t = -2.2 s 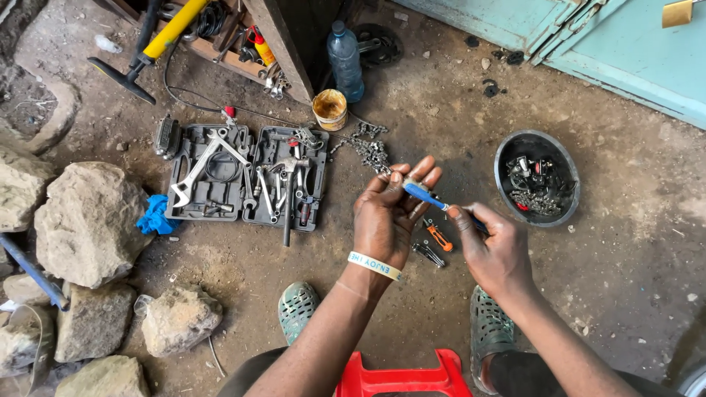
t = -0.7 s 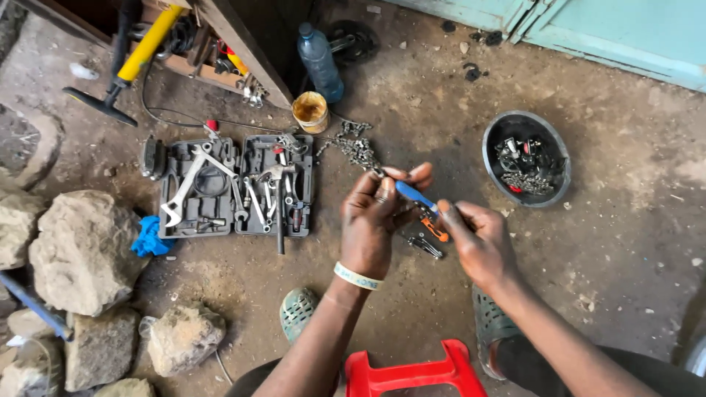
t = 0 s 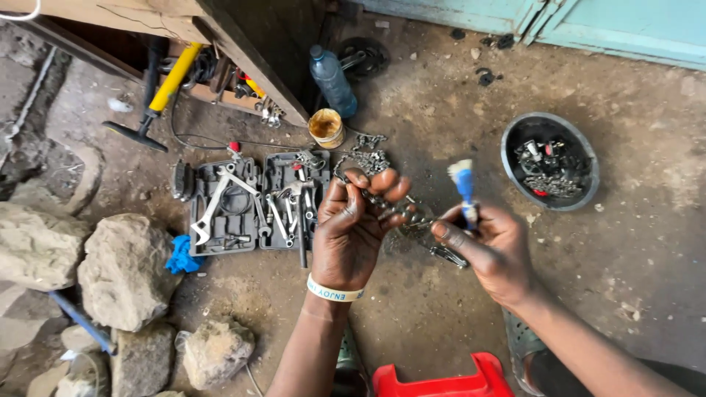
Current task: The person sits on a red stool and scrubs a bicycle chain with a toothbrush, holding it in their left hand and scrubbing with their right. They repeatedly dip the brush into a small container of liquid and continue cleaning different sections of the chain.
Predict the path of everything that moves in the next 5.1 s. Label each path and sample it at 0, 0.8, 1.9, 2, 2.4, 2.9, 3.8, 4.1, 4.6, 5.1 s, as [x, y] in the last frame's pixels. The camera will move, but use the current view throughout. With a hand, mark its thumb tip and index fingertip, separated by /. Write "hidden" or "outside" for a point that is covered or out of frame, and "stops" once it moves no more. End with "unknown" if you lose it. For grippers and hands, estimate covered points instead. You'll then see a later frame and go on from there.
blue toothbrush: [468, 204] [500, 242] [479, 219] [488, 216] [500, 223] [473, 188] hidden hidden [449, 196] [448, 219]
short bicycle chain piece: [386, 205] [405, 196] [414, 212] [419, 221] [419, 228] [419, 199] [389, 200] [387, 199] [385, 195] [392, 197]
left hand: [354, 185]/[364, 185] [366, 186]/[373, 179] [405, 209]/[408, 183] [409, 216]/[419, 192] [406, 222]/[422, 202] [399, 186]/[432, 184] [375, 183]/[397, 187] [376, 185]/[398, 187] [366, 182]/[391, 181] [376, 186]/[400, 188]
right hand: [434, 231]/[443, 218] [473, 230]/[479, 220] [463, 231]/[478, 222] [470, 232]/[485, 216] [473, 232]/[494, 226] [458, 210]/[472, 207] [428, 231]/[430, 229] [425, 235]/[426, 234] [451, 197]/[457, 195] [463, 231]/[463, 224]

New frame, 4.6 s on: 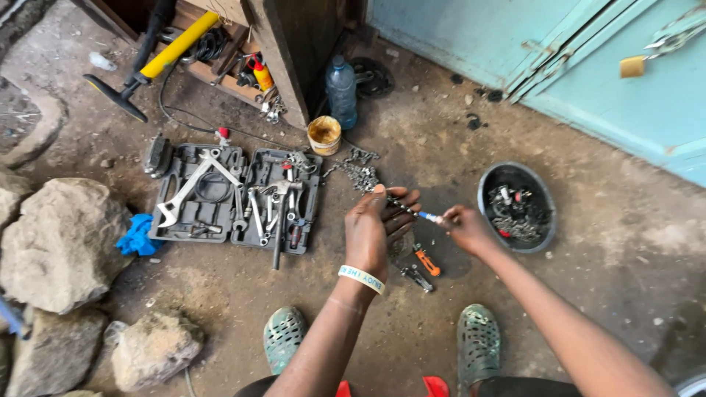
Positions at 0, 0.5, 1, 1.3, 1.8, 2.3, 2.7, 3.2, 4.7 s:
blue toothbrush: [437, 219] [446, 237] [452, 232] [460, 238] [456, 237] [481, 218] [471, 207] [450, 219] [449, 233]
short bicycle chain piece: [397, 204] [403, 207] [405, 202] [414, 203] [414, 201] [418, 204] [426, 196] [409, 200] [412, 208]
left hand: [382, 188]/[405, 192] [390, 194]/[412, 200] [394, 187]/[416, 192] [402, 182]/[426, 187] [406, 184]/[426, 183] [386, 179]/[412, 181] [409, 185]/[423, 183] [407, 190]/[417, 191] [402, 197]/[423, 198]
right hand: [440, 221]/[444, 220] [458, 250]/[459, 244] [467, 241]/[470, 237] [470, 241]/[467, 242] [466, 237]/[465, 240] [487, 233]/[486, 225] [454, 223]/[458, 220] [467, 219]/[464, 226] [463, 236]/[460, 249]

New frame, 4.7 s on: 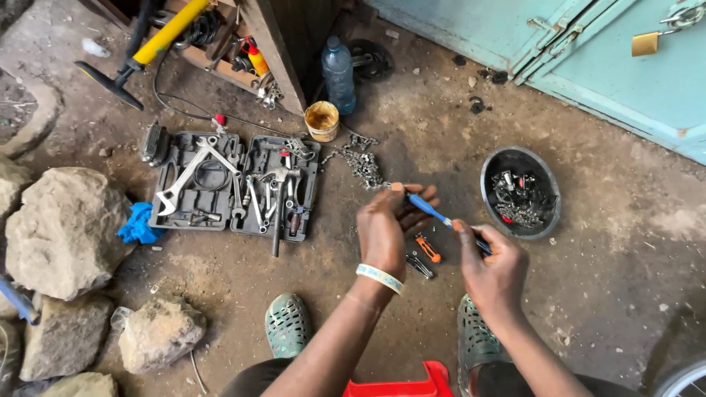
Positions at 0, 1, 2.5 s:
short bicycle chain piece: [406, 194] [411, 182] [389, 190]
left hand: [395, 183]/[417, 184] [400, 172]/[422, 175] [374, 174]/[399, 180]

